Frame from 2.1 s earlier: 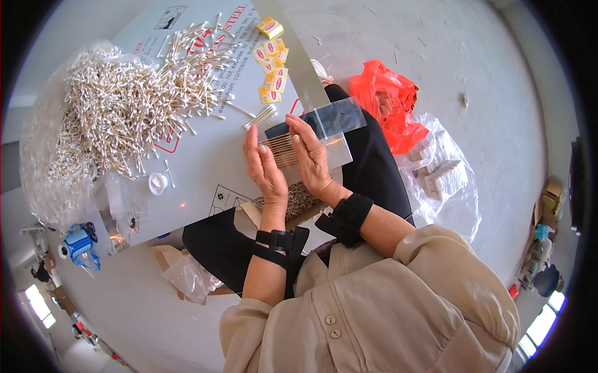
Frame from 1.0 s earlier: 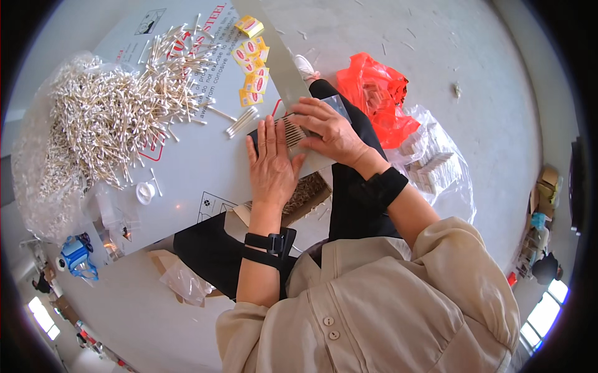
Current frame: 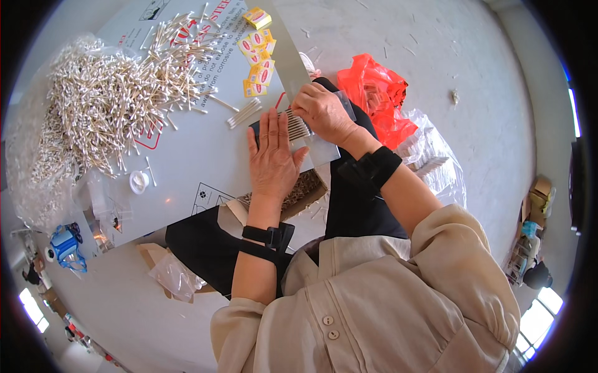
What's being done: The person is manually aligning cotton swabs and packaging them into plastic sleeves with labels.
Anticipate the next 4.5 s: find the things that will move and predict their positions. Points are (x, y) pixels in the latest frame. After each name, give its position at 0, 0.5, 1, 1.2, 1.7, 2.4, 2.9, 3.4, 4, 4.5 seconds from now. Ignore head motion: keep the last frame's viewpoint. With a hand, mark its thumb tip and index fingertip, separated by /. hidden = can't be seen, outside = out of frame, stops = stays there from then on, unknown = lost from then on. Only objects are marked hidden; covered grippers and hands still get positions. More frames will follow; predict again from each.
clear plastic sleeve: (343, 104) (343, 104) (343, 104) (343, 104) (343, 104) (343, 104) (309, 118) (327, 110) (327, 110) (309, 112)
right hand: (295, 110)/(299, 107) (297, 99)/(300, 98) (313, 130)/(316, 128) (296, 111)/(299, 108) (297, 101)/(301, 100) (319, 152)/(323, 150) (320, 114)/(319, 112) (330, 184)/(321, 182) (327, 187)/(325, 186) (308, 114)/(314, 112)

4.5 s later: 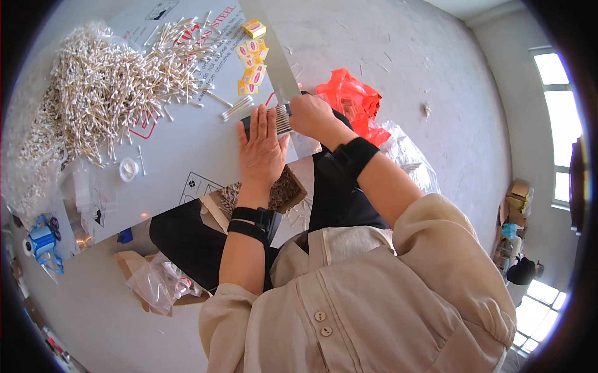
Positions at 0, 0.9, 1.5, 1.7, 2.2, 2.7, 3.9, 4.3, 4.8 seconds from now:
left hand: (285, 137)/(272, 108) (291, 133)/(270, 106) (296, 143)/(278, 112) (296, 145)/(277, 115) (295, 149)/(278, 118) (293, 150)/(281, 118) (293, 150)/(280, 118) (290, 144)/(281, 111) (283, 136)/(286, 108)
right hand: (293, 116)/(297, 115) (291, 109)/(298, 103) (294, 113)/(302, 105) (294, 115)/(302, 109) (294, 116)/(299, 113) (292, 116)/(299, 112) (294, 114)/(303, 103) (293, 114)/(300, 110) (288, 113)/(300, 111)

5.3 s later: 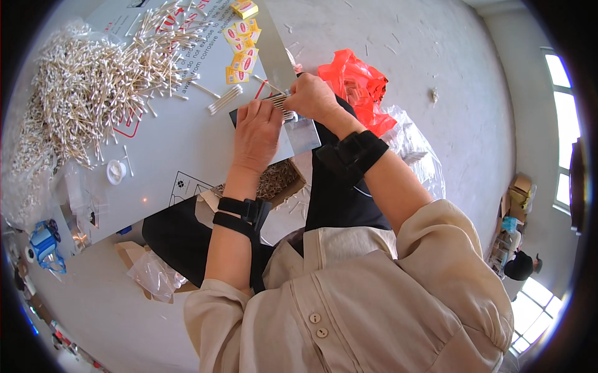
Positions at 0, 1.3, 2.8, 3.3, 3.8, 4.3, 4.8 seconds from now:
row of cotton swabs: (278, 108) (279, 112) (291, 106) stops
clear plastic sleeve: (292, 105) hidden (305, 99) (299, 100) stops
left hand: (279, 121)/(278, 115) (292, 131)/(271, 94) (300, 121)/(268, 90) (271, 99)/(247, 82) (297, 127)/(275, 91) (301, 133)/(278, 94) (307, 134)/(289, 93)
right hand: (287, 102)/(297, 100) (286, 90)/(283, 86) (305, 106)/(307, 110) (305, 92)/(299, 97) (304, 94)/(299, 100) (301, 93)/(297, 100) (302, 97)/(298, 105)

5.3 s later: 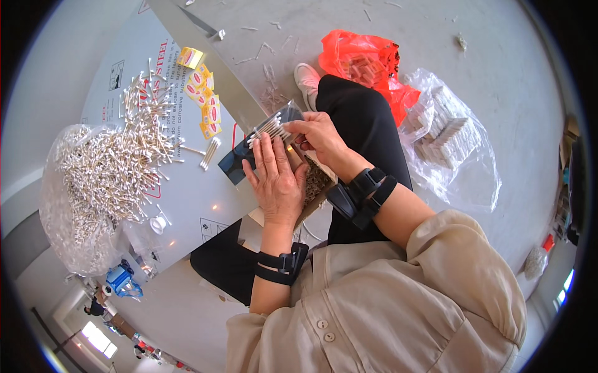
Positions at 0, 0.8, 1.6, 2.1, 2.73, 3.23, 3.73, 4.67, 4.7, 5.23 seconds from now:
left hand: (304, 163)/(274, 135) (286, 158)/(270, 140) (273, 136)/(272, 137) (271, 136)/(270, 134) (274, 137)/(272, 135) (278, 144)/(277, 140) (279, 142)/(276, 139) (260, 147)/(258, 143) (254, 150)/(252, 147) (261, 158)/(261, 154)
right hand: (285, 124)/(290, 129) (287, 127)/(293, 130) (286, 125)/(287, 128) (287, 125)/(288, 129) (283, 125)/(286, 128) (289, 127)/(295, 130) (289, 128)/(294, 131) (289, 129)/(296, 132) (289, 129)/(296, 132) (293, 137)/(300, 136)

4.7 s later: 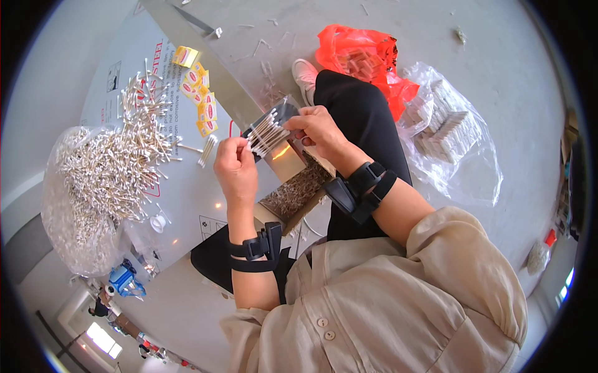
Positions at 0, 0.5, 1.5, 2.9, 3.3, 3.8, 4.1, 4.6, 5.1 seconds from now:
left hand: (251, 147)/(249, 144) (258, 155)/(257, 150) (260, 149)/(259, 146) (258, 151)/(256, 152) (252, 157)/(250, 158) (254, 159)/(252, 159) (253, 159)/(254, 156) (258, 153)/(257, 147) (262, 152)/(262, 145)

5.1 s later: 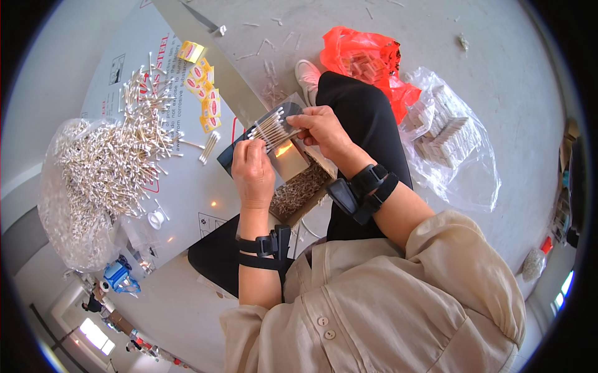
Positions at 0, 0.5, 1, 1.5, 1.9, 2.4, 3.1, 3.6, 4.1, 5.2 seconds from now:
left hand: (265, 150)/(265, 143) (268, 150)/(268, 146) (275, 149)/(239, 133) (291, 149)/(242, 132) (266, 150)/(251, 138) (255, 144)/(251, 140) (252, 140)/(253, 136) (259, 142)/(255, 138) (292, 146)/(249, 125) (293, 146)/(243, 131)
right hand: (287, 123)/(296, 126) (295, 128)/(305, 130) (291, 105)/(290, 116) (278, 104)/(279, 114) (278, 104)/(281, 117) stops

